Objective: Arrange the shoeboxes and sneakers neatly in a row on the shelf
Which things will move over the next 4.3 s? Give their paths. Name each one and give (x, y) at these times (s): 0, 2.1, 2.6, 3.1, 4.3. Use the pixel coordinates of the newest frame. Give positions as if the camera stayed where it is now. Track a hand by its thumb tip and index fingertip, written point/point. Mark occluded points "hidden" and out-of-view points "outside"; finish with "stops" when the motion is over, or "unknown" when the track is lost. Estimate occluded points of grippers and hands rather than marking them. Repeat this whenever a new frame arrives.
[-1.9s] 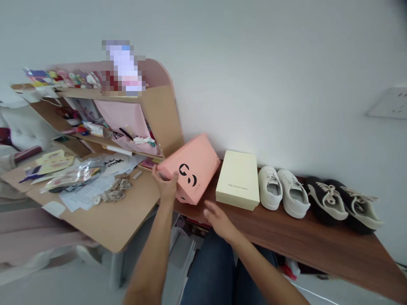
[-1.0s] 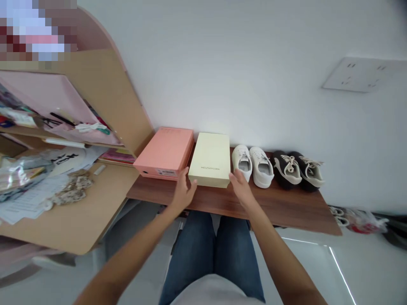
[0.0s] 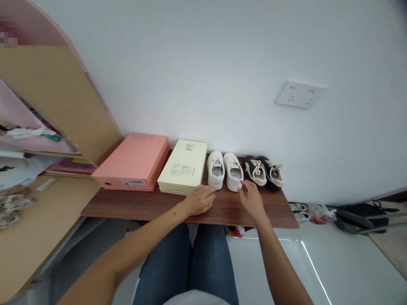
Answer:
left hand: (212, 195)/(215, 191) (115, 204)/(105, 197) (183, 187)/(183, 171) (184, 187)/(187, 175) (99, 160)/(106, 165)

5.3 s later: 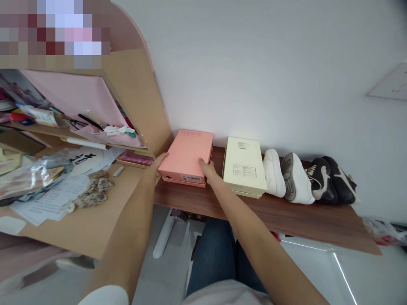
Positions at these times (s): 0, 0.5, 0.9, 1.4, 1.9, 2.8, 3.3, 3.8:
left hand: (169, 154)/(173, 156) (171, 155)/(177, 159) (161, 154)/(171, 161) (164, 159)/(173, 157) (173, 150)/(181, 150) (164, 165)/(168, 163) (161, 162)/(162, 159) (163, 165)/(164, 161)
right hand: (200, 159)/(209, 161) (201, 165)/(206, 164) (201, 170)/(212, 165) (182, 163)/(195, 153) unknown

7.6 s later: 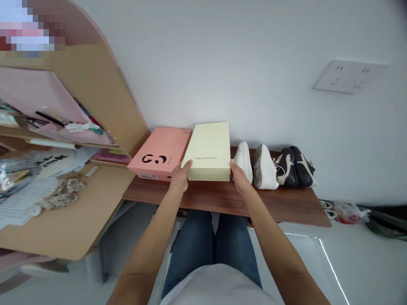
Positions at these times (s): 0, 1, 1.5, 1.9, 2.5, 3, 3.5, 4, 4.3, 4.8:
white sneaker: (265, 168) (265, 168) (265, 168) (265, 168) (265, 167) (264, 167) (258, 163) stops
left hand: (191, 161)/(189, 159) (193, 169)/(190, 165) (193, 169)/(187, 165) (233, 192)/(223, 177) (249, 183)/(242, 176) (253, 181)/(250, 175) (246, 180)/(247, 176) (244, 177)/(244, 174) (244, 177)/(244, 173) (260, 170)/(257, 166)
right hand: (229, 163)/(222, 159) (221, 174)/(218, 167) (221, 176)/(221, 169) (269, 189)/(265, 183) (264, 185)/(268, 180) (264, 184)/(267, 173) (256, 181)/(259, 172) (253, 179)/(255, 171) (252, 180)/(254, 171) (266, 168)/(267, 166)

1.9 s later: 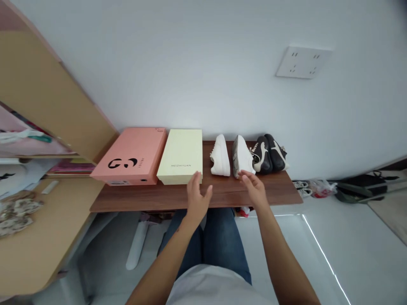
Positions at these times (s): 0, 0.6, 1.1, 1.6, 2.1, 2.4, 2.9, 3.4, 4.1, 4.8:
white sneaker: (243, 158) (243, 157) (242, 158) (236, 155) (234, 156) stops
left hand: (210, 187)/(199, 173) (228, 175)/(221, 169) (231, 173)/(228, 168) (225, 173)/(225, 169) (223, 170)/(223, 167) (223, 170)/(223, 166) (236, 161)/(234, 158) (268, 174)/(258, 161) (265, 172)/(263, 168) (265, 169)/(265, 166)
right hand: (244, 178)/(241, 172) (242, 175)/(247, 170) (242, 174)/(244, 163) (235, 172)/(237, 163) (232, 171)/(234, 163) (231, 172)/(232, 163) (241, 159)/(243, 156) (281, 161)/(287, 155) (277, 171)/(278, 164) (277, 171)/(276, 163)

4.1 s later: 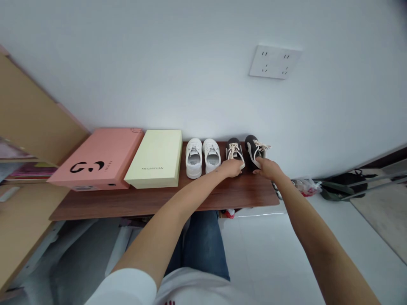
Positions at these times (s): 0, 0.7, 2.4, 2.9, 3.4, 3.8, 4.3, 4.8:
pink shoebox: (98, 158) (98, 158) (98, 158) (96, 164) (84, 160) (90, 158) (102, 163) (102, 163)
left hand: (241, 174)/(240, 170) (242, 171)/(243, 168) (130, 256)/(136, 255) unknown
right hand: (255, 173)/(256, 165) (255, 172)/(255, 165) (174, 247)/(174, 241) (93, 179)/(109, 172) (102, 191)/(109, 189) (149, 237)/(146, 232) (178, 194)/(180, 188) (184, 174)/(180, 173)

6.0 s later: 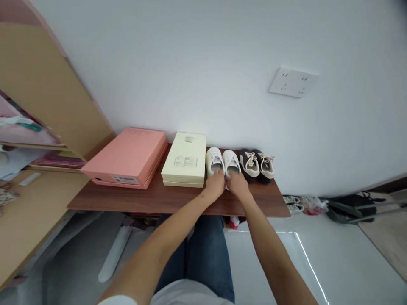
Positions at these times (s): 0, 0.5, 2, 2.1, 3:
white sneaker: (232, 165) (234, 176) stops
left hand: (223, 184)/(221, 176) (210, 176)/(208, 172) (218, 213)/(220, 203) (185, 214)/(187, 208) (91, 211)/(88, 200)
right hand: (229, 182)/(230, 179) (246, 187)/(243, 189) (274, 172)/(279, 171) (277, 177)/(284, 176) (144, 209)/(145, 203)

